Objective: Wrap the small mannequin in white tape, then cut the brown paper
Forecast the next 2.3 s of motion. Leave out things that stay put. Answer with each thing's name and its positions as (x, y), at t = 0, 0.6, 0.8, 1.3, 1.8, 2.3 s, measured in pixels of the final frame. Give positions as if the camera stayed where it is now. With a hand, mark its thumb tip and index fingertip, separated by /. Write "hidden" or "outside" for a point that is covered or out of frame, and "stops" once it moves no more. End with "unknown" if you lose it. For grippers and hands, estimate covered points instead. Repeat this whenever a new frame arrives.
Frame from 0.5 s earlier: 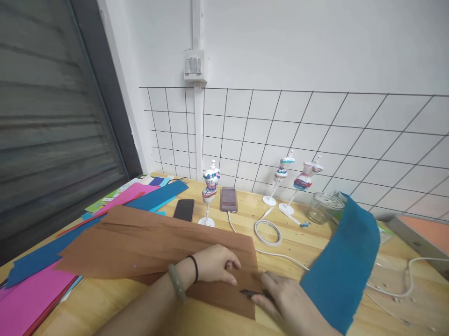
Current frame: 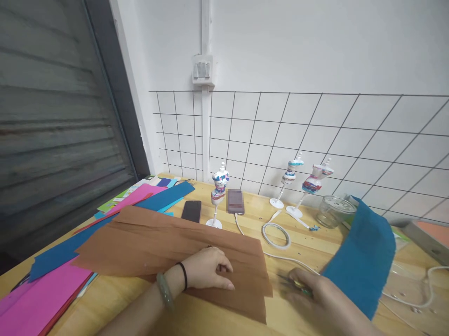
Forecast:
brown crepe paper sheet: (175, 250) (184, 260) (175, 275) (176, 300) (291, 252) (269, 284)
small black thread snips: (295, 285) (221, 237) (221, 252) (249, 305) (333, 303) (291, 274)
left hand: (234, 291)/(232, 275) (105, 295)/(106, 291) (118, 273)/(112, 281) (126, 220)/(133, 218) (284, 146)/(281, 145) (276, 238)/(273, 228)
right hand: (290, 289)/(291, 290) (220, 240)/(221, 243) (217, 254)/(221, 264) (233, 317)/(227, 311) (315, 305)/(296, 290) (275, 275)/(280, 285)

